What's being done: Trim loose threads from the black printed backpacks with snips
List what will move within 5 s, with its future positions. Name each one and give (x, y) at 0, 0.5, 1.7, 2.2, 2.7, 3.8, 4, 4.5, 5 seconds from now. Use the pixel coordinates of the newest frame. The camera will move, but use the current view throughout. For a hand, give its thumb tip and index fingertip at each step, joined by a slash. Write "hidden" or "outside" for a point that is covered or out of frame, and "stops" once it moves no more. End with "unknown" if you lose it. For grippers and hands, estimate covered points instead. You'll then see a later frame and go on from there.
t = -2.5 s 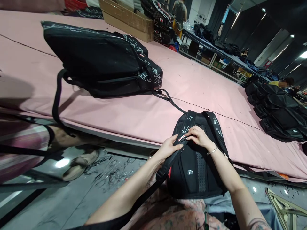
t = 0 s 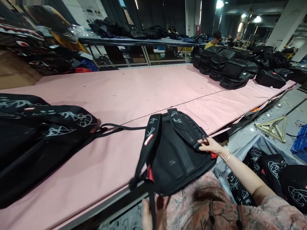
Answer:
black printed backpack: (177, 152) (157, 159) (158, 157) (157, 158) (157, 158) (158, 157) stops
thread snips with red ribbon: (205, 142) (180, 174) (181, 165) (179, 165) (179, 163) (176, 148) (176, 148) (177, 147) (180, 149)
left hand: (149, 195)/(157, 186) (161, 183)/(159, 175) (165, 171)/(168, 172) (162, 172)/(164, 172) (161, 173)/(163, 171) (170, 156)/(166, 155) (168, 153)/(167, 157) (165, 154)/(165, 155) (165, 156)/(167, 158)
right hand: (201, 148)/(199, 145) (171, 183)/(174, 182) (181, 168)/(183, 167) (179, 168)/(179, 166) (180, 165)/(179, 164) (171, 150)/(176, 154) (172, 151)/(177, 155) (177, 150)/(175, 150) (180, 150)/(179, 150)

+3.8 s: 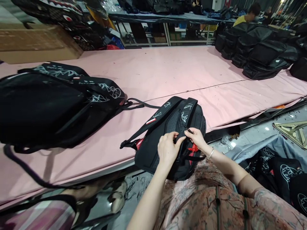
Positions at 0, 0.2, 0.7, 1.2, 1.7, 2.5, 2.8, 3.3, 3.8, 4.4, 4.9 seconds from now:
thread snips with red ribbon: (189, 131) (188, 131) (190, 130) (192, 132) (192, 129) (195, 127) (193, 128) (195, 132) (191, 131) (184, 125) (175, 124)
left hand: (183, 137)/(179, 135) (181, 134)/(179, 137) (177, 134)/(178, 135) (178, 136)/(179, 138) (187, 132)/(185, 134) (186, 131)/(187, 132) (181, 130)/(182, 131) (182, 131)/(183, 133) (180, 150)/(178, 145) (148, 157)/(149, 156) (177, 143)/(173, 143)
right hand: (184, 132)/(188, 136) (185, 133)/(188, 138) (189, 133)/(187, 132) (191, 133)/(191, 133) (188, 129)/(191, 132) (191, 129)/(195, 133) (194, 131)/(194, 131) (195, 132)/(195, 132) (186, 134)/(191, 136) (180, 128)/(185, 129) (173, 126)/(177, 129)

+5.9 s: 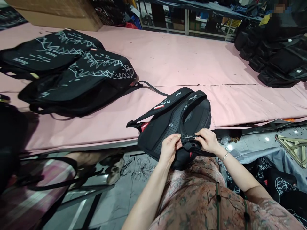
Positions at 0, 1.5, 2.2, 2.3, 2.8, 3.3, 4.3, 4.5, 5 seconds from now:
thread snips with red ribbon: (193, 137) (193, 137) (206, 141) (203, 138) (192, 147) (187, 147) (188, 147) (194, 139) (190, 139)
left hand: (182, 135)/(180, 136) (182, 135)/(181, 136) (178, 146)/(179, 138) (184, 155)/(190, 151) (128, 146)/(134, 146) (175, 150)/(178, 154) (177, 150)/(178, 156) (176, 152)/(178, 156) (178, 153)/(177, 150)
right hand: (196, 138)/(195, 138) (197, 138)/(196, 138) (196, 145)/(199, 149) (193, 143)/(196, 146) (186, 152)/(193, 154) (184, 150)/(184, 146) (186, 149)/(187, 148) (190, 144)/(189, 140) (185, 142)/(188, 141)

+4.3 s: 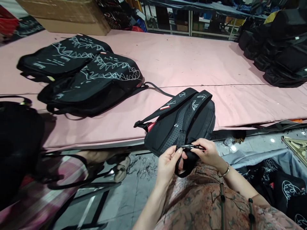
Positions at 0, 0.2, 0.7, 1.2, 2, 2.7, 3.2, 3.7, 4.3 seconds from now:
black printed backpack: (181, 127) (181, 126) (181, 126) (180, 126) (180, 126) (179, 129) (167, 120) (172, 119) (168, 120)
thread snips with red ribbon: (193, 147) (199, 139) (196, 139) (193, 145) (192, 146) (216, 112) (201, 136) (205, 135) (205, 135)
left hand: (183, 150)/(184, 155) (182, 152)/(185, 156) (184, 153)/(183, 150) (181, 151)/(180, 149) (183, 152)/(183, 149) (163, 153)/(168, 154) (132, 127)/(127, 121) (171, 131)/(167, 125) (198, 129)/(197, 128)
right hand: (192, 149)/(192, 148) (196, 145)/(195, 140) (191, 142)/(194, 141) (195, 149)/(194, 144) (194, 148)/(193, 146) (214, 112)/(214, 115) (197, 134)/(198, 132) (205, 137)/(204, 134) (204, 137)/(204, 135)

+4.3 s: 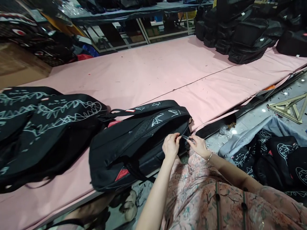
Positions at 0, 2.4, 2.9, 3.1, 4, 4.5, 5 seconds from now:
black printed backpack: (139, 144) (125, 130) (124, 131) (126, 130) (122, 135) (129, 132) (94, 140)
thread snips with red ribbon: (189, 139) (168, 112) (110, 107) (110, 103) (108, 102) (173, 72) (152, 115)
left hand: (179, 136)/(179, 135) (95, 153)/(52, 149) (65, 105)/(77, 106) (61, 103)/(75, 111) outside/(33, 124) (85, 133)/(86, 124) outside
right hand: (189, 141)/(188, 139) (172, 119)/(170, 113) (118, 115)/(124, 111) (115, 108)/(124, 108) (115, 107)/(121, 105) (174, 74)/(168, 74) (138, 118)/(144, 104)

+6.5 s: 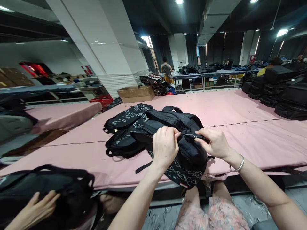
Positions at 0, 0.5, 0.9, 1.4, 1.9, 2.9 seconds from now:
black printed backpack: (180, 147) (179, 146) (172, 152) (177, 147) (176, 148) (176, 140)
thread snips with red ribbon: (195, 136) (193, 137) (194, 141) (190, 140) (189, 139) (216, 148)
left hand: (178, 133)/(178, 137) (176, 134)/(176, 140) (175, 135)/(175, 140) (174, 135)/(174, 140) (172, 135)/(172, 142) (180, 179)/(182, 182)
right hand: (197, 139)/(196, 135) (195, 139)/(196, 139) (196, 146)/(194, 141) (192, 143)/(193, 140) (192, 142)/(194, 142) (212, 146)/(213, 152)

